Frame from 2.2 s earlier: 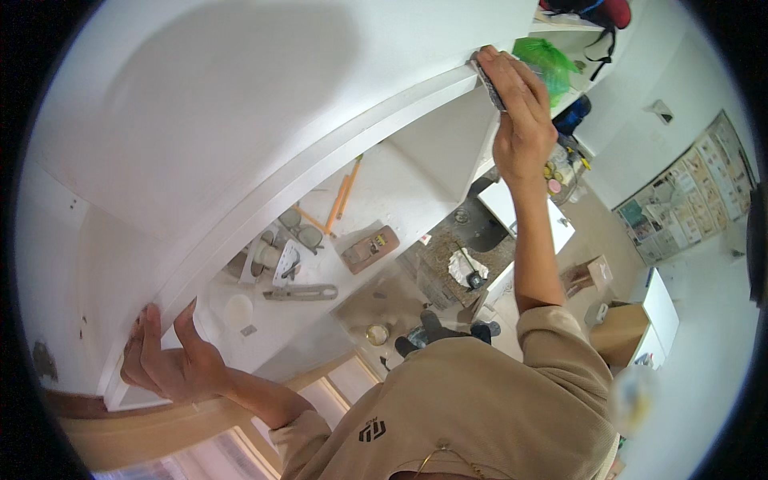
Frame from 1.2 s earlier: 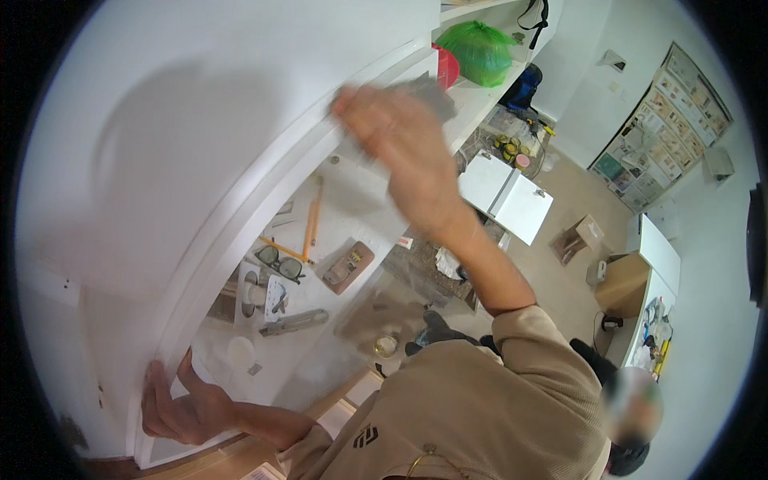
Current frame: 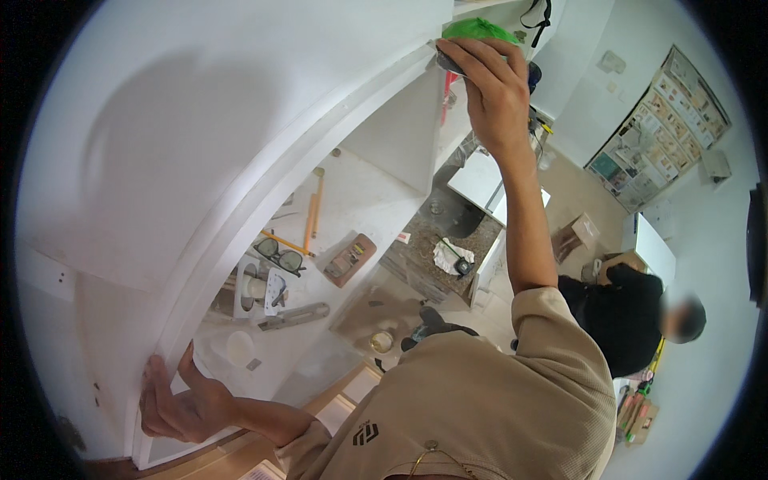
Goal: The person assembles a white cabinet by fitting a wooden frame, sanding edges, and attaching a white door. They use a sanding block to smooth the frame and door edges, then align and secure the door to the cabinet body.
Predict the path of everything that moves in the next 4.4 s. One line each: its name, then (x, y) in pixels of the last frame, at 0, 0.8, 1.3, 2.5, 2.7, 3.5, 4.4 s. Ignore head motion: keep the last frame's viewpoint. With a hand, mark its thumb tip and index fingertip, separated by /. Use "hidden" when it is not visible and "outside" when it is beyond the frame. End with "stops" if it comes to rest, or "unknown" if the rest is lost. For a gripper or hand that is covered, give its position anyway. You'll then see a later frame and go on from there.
black sanding block: (456, 62) (379, 69) hidden (302, 191) (379, 114) (365, 138) (222, 308)
left hand: (179, 345)/(154, 361) (166, 334)/(138, 348) (159, 334)/(139, 347) (182, 339)/(154, 357) (182, 341)/(155, 360) (177, 358)/(149, 374) (162, 380)/(145, 402)
right hand: (468, 68)/(445, 43) (398, 84)/(390, 55) (434, 76)/(430, 49) (335, 169)/(296, 153) (384, 128)/(345, 102) (390, 149)/(340, 111) (229, 317)/(184, 301)

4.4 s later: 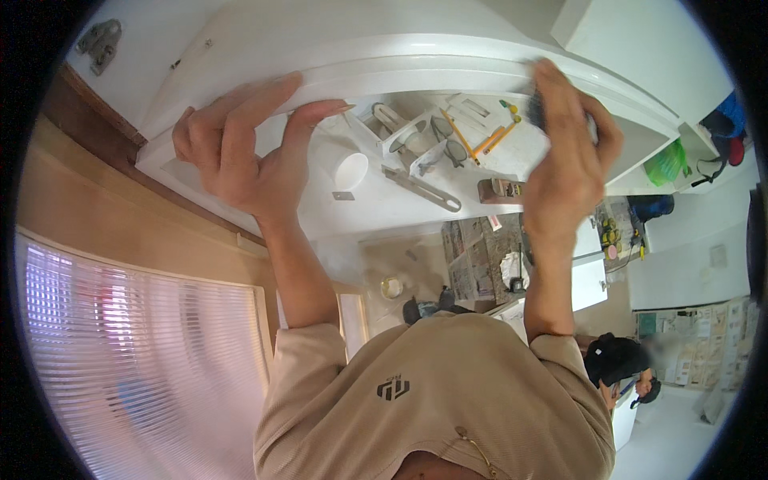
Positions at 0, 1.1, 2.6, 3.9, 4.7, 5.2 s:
black sanding block: (541, 110) (570, 111) (596, 115) (471, 104) (462, 107) (478, 106)
left hand: (319, 99)/(287, 86) (323, 94)/(290, 84) (454, 104)/(470, 65) (252, 105)/(222, 92) (265, 94)/(217, 98) (261, 98)/(218, 102)
right hand: (523, 120)/(518, 72) (559, 131)/(561, 82) (603, 131)/(594, 86) (495, 114)/(429, 66) (486, 122)/(433, 66) (498, 121)/(449, 59)

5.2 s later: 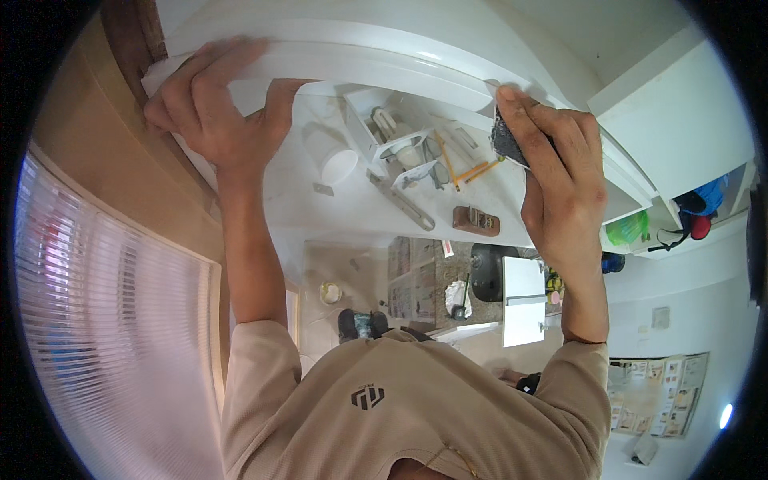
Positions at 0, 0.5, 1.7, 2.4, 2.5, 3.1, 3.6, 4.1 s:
black sanding block: (510, 139) (510, 140) (391, 99) (432, 119) (495, 130) (417, 114) (470, 126) (622, 220)
left hand: (294, 60)/(252, 47) (295, 60)/(255, 46) (281, 60)/(248, 45) (270, 67)/(235, 52) (270, 67)/(235, 52) (274, 68)/(247, 52) (271, 63)/(239, 47) (246, 67)/(221, 47)
right hand: (519, 157)/(504, 91) (518, 162)/(504, 97) (428, 144)/(422, 72) (454, 148)/(458, 81) (502, 156)/(509, 97) (437, 144)/(446, 78) (481, 157)/(494, 103) (615, 233)/(632, 216)

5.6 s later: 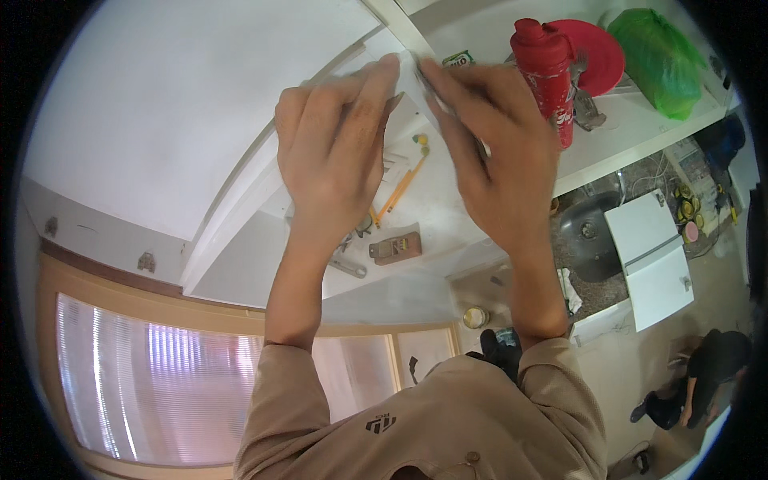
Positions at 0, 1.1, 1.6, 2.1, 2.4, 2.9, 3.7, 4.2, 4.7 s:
black sanding block: (456, 118) (500, 287) (209, 267) (191, 283) (187, 292) (188, 295) (187, 295) (188, 295) (170, 276)
left hand: (377, 110)/(394, 65) (326, 193)/(305, 171) (205, 287)/(184, 290) (218, 294)/(198, 290) (217, 294)/(198, 291) (225, 290)/(203, 289) (225, 291)/(203, 290) (225, 290)/(204, 289) (223, 296)/(199, 295)
right hand: (454, 116)/(431, 77) (502, 250)/(507, 216) (221, 264)/(199, 265) (194, 285)/(185, 285) (185, 294)/(184, 292) (189, 293)/(184, 291) (187, 295)/(186, 293) (190, 296)/(184, 293) (176, 280)/(164, 278)

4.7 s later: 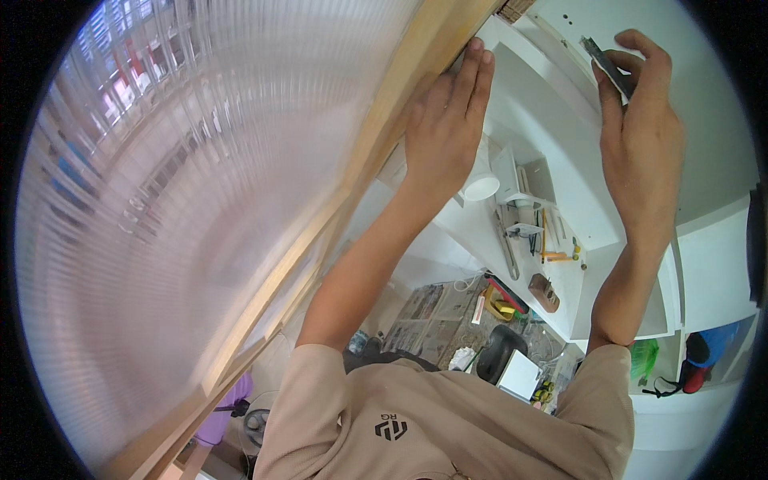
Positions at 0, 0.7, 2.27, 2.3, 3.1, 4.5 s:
black sanding block: (610, 68) (642, 116) (565, 302) (568, 305) (562, 288) (562, 288)
gray utility knife: (506, 247) (506, 247) (506, 247) (506, 247) (506, 247) (469, 25)
left hand: (467, 100)/(480, 53) (509, 108)/(548, 63) (555, 123)/(593, 101) (561, 130)/(596, 110) (550, 187)/(597, 159) (538, 59)/(525, 37)
right hand: (606, 84)/(609, 49) (619, 123)/(641, 94) (563, 309)/(571, 292) (564, 308)/(572, 293) (502, 271)/(510, 258) (470, 260)/(483, 223)

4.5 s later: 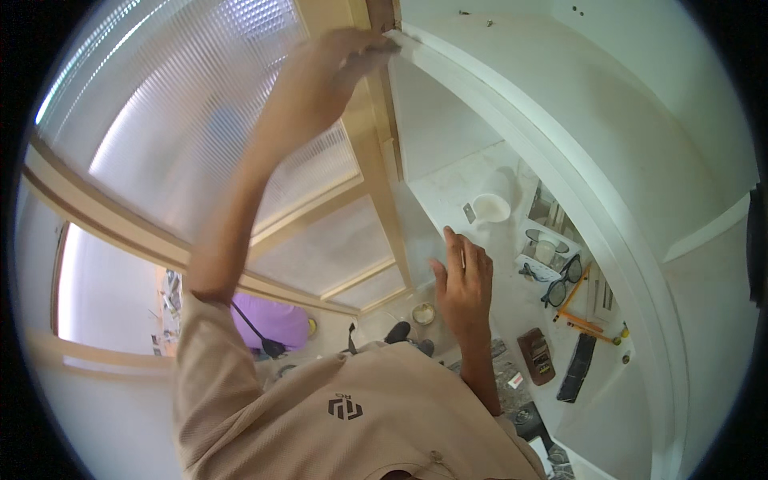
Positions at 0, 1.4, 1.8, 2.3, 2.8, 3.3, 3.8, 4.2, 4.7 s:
gray utility knife: (366, 50) (277, 62) (297, 69) (290, 76) (298, 80) (297, 80) (300, 85) (348, 97) (307, 83)
left hand: (377, 55)/(384, 42) (383, 30)/(395, 22) (393, 39)/(404, 31) (400, 40)/(418, 34) (396, 42)/(414, 37) (390, 36)/(405, 29) (391, 43)/(406, 38) (425, 60)/(457, 55) (386, 42)/(405, 34)
right hand: (434, 262)/(451, 228) (457, 264)/(468, 244) stops

